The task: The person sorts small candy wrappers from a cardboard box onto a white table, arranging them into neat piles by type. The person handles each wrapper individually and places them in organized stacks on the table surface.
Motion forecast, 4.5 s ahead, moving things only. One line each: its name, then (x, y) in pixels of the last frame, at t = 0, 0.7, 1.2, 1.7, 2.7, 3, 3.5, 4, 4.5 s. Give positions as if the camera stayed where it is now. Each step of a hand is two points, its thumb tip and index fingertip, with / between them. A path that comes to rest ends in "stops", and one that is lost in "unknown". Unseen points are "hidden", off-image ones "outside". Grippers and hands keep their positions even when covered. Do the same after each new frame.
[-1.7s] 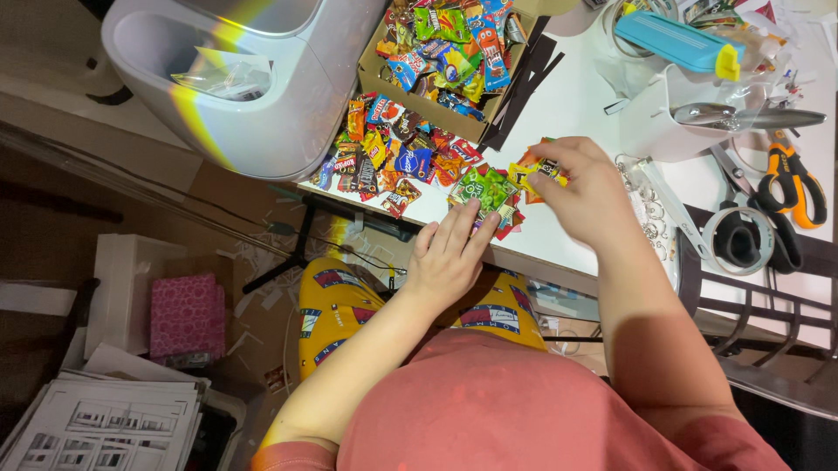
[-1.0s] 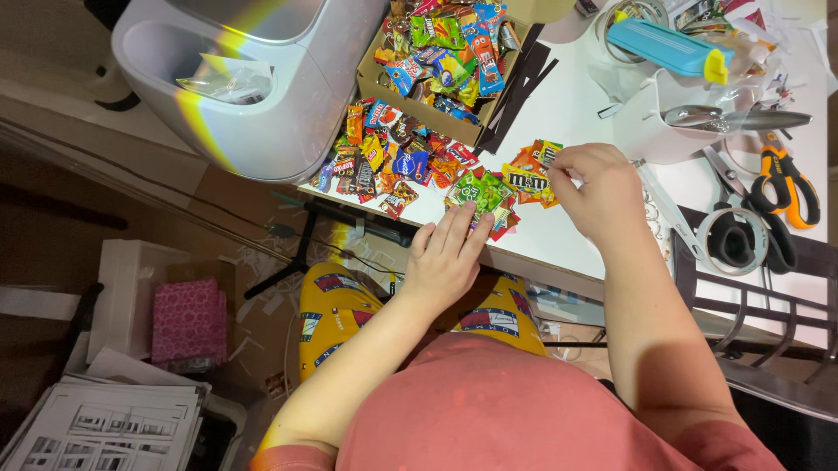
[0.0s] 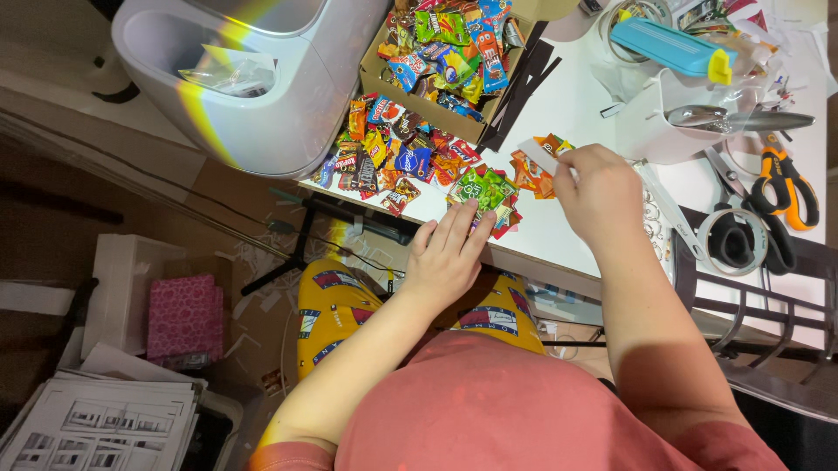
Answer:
yellow M&M's wrapper: (538, 157) (469, 185) stops
orange Kisses wrapper: (532, 174) (532, 174) (534, 163) (541, 156) (481, 196) (487, 201) (509, 201) hidden hidden
second orange Kisses wrapper: hidden hidden hidden hidden (535, 168) (535, 168) (540, 165) (501, 195) (479, 195)
left hand: (470, 244)/(494, 213) (472, 249)/(497, 226) (467, 245)/(488, 213) (468, 245)/(488, 213) (468, 248)/(485, 215) (467, 248)/(485, 217) (467, 247)/(486, 214) (467, 248)/(488, 212) (480, 255)/(478, 218)
right hand: (566, 168)/(562, 161) (489, 227)/(482, 221) (541, 188)/(543, 175) (541, 178)/(544, 173) (491, 207)/(485, 200) (498, 216)/(494, 192) (545, 184)/(548, 169) (511, 211)/(510, 198) (489, 204)/(489, 195)

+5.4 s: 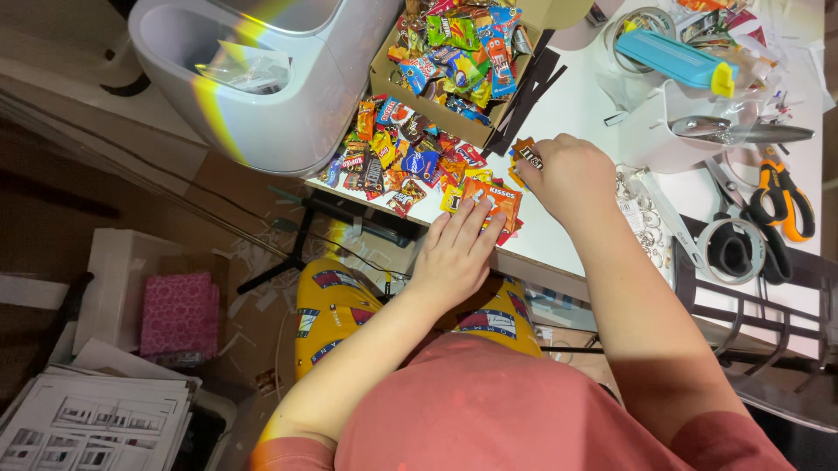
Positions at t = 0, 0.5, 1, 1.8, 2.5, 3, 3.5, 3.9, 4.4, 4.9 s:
brown M&M's wrapper: (529, 154) (505, 173) (474, 197) (474, 197) (474, 197) (474, 197) (474, 197) (474, 197) hidden hidden
second brown M&M's wrapper: hidden (539, 160) (527, 164) (509, 199) (509, 199) (509, 199) (509, 199) (509, 199) hidden hidden
Hershey's wrapper: hidden hidden hidden (543, 168) (545, 158) (534, 171) (533, 147) (536, 141) (503, 197) (503, 197)
blue Kisses wrapper: hidden hidden hidden hidden hidden hidden (536, 164) (536, 164) (544, 163) (556, 138)
right hand: (523, 163)/(540, 153) (530, 173)/(531, 171) (530, 173)/(535, 157) (542, 196)/(547, 171) (546, 189)/(549, 181) (548, 181)/(532, 158) (546, 157)/(549, 143) (548, 153)/(550, 144) (557, 180)/(552, 154) (578, 137)/(576, 135)

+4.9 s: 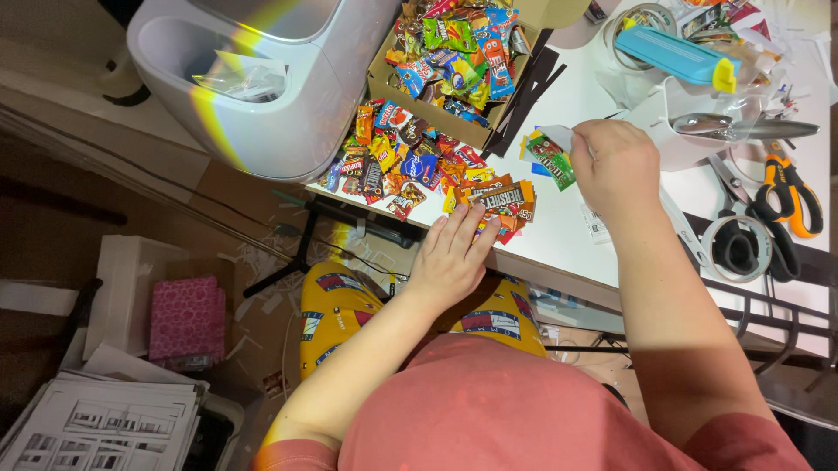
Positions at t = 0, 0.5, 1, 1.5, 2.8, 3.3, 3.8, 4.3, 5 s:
blue Kisses wrapper: (555, 137) (485, 196) (518, 189) (518, 189) (499, 222) (549, 182) (581, 158) (596, 137) (596, 137)
green M&M's wrapper: (553, 161) (553, 161) (545, 152) (542, 143) (509, 197) (518, 188) (533, 152) (552, 146) (550, 142)
stack of candy wrappers: (495, 208) (495, 208) (495, 208) (495, 208) (492, 212) (519, 197) (535, 160) (546, 150) (557, 145)
left hand: (476, 251)/(500, 220) (479, 253)/(503, 227) (480, 254)/(503, 226) (485, 256)/(504, 221) (482, 262)/(491, 232) (495, 250)/(508, 208) (502, 255)/(500, 196) (542, 245)/(530, 185) (538, 235)/(530, 174)
right hand: (577, 135)/(575, 134) (493, 208)/(485, 206) (551, 169)/(548, 148) (551, 159)/(554, 158) (519, 208)/(519, 184) (513, 211)/(526, 176) (518, 187)/(515, 162) (548, 167)/(566, 150) (526, 192)/(524, 194)

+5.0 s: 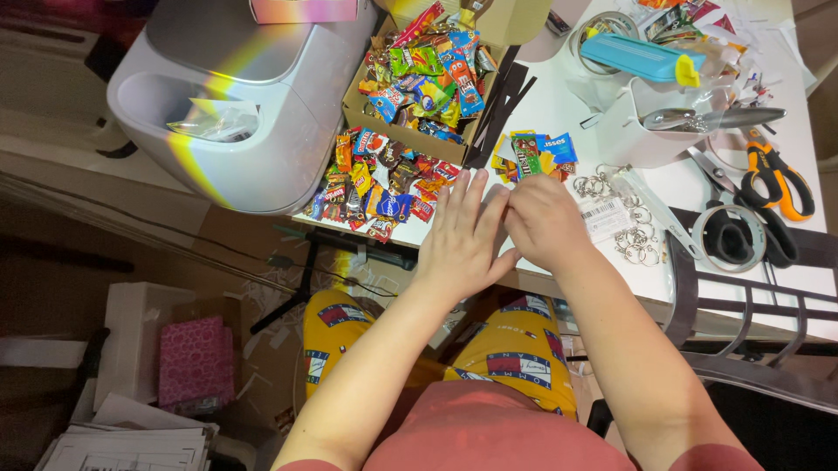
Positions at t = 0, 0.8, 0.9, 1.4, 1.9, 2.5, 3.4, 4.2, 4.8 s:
green M&M's wrapper: (526, 154) (527, 155) (528, 155) (523, 154) (504, 178) (479, 211) (479, 211) hidden hidden
left hand: (523, 247)/(506, 188) (511, 259)/(498, 216) (510, 258)/(500, 216) (501, 257)/(498, 232) (493, 268)/(496, 231) (491, 268)/(493, 233) (487, 266)/(488, 233) (566, 246)/(567, 206) (568, 244)/(560, 204)
right hand: (509, 205)/(507, 207) (523, 182)/(542, 164) (524, 182)/(544, 169) (531, 185)/(538, 179) (536, 187)/(529, 197) (508, 206)/(505, 204) (511, 197)/(511, 193) (635, 169)/(656, 159) (641, 153)/(662, 122)

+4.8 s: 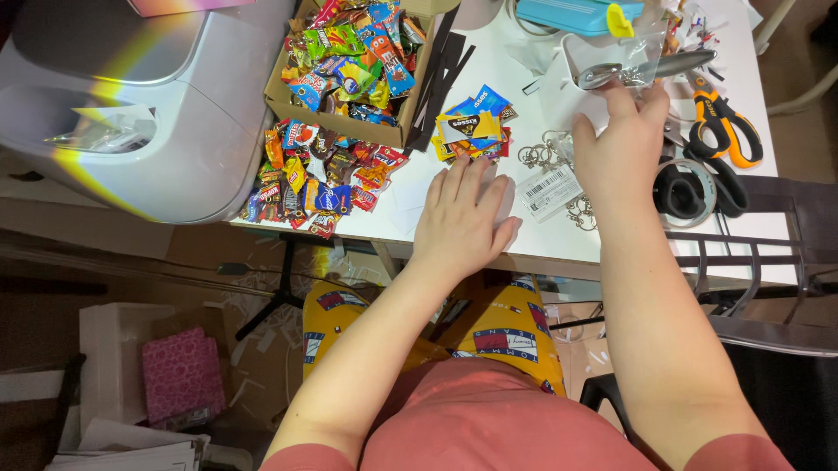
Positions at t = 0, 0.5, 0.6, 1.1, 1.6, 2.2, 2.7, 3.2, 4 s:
white plastic tool holder: (589, 81) (554, 63) (553, 58) (549, 67) stops
orange and black scissors: (716, 119) (716, 119) (716, 119) (716, 119) (740, 134) (716, 105) (722, 101) (672, 107) (600, 162)
clear tape roll: (681, 99) (681, 99) (681, 99) (681, 99) (681, 99) hidden hidden hidden (582, 184)
right hand: (581, 118)/(598, 82) (539, 85)/(562, 56) (522, 94)/(557, 43) (618, 125)/(624, 103) (684, 136)/(676, 102) (671, 109)/(698, 105) (665, 103)/(685, 110) (642, 136)/(661, 140) (581, 200)/(592, 202)

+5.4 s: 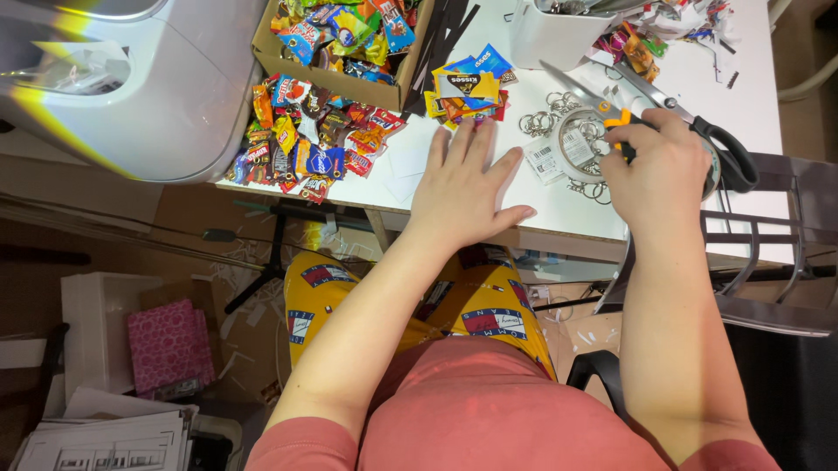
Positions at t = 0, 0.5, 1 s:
orange and black scissors: (613, 118) (590, 121) (586, 109)
clear tape roll: (584, 144) (576, 137) (578, 123)
left hand: (533, 211)/(517, 148) (525, 209)/(520, 163) (532, 226)/(533, 168)
right hand: (616, 155)/(612, 133) (560, 175)/(570, 157) (597, 153)/(597, 136)

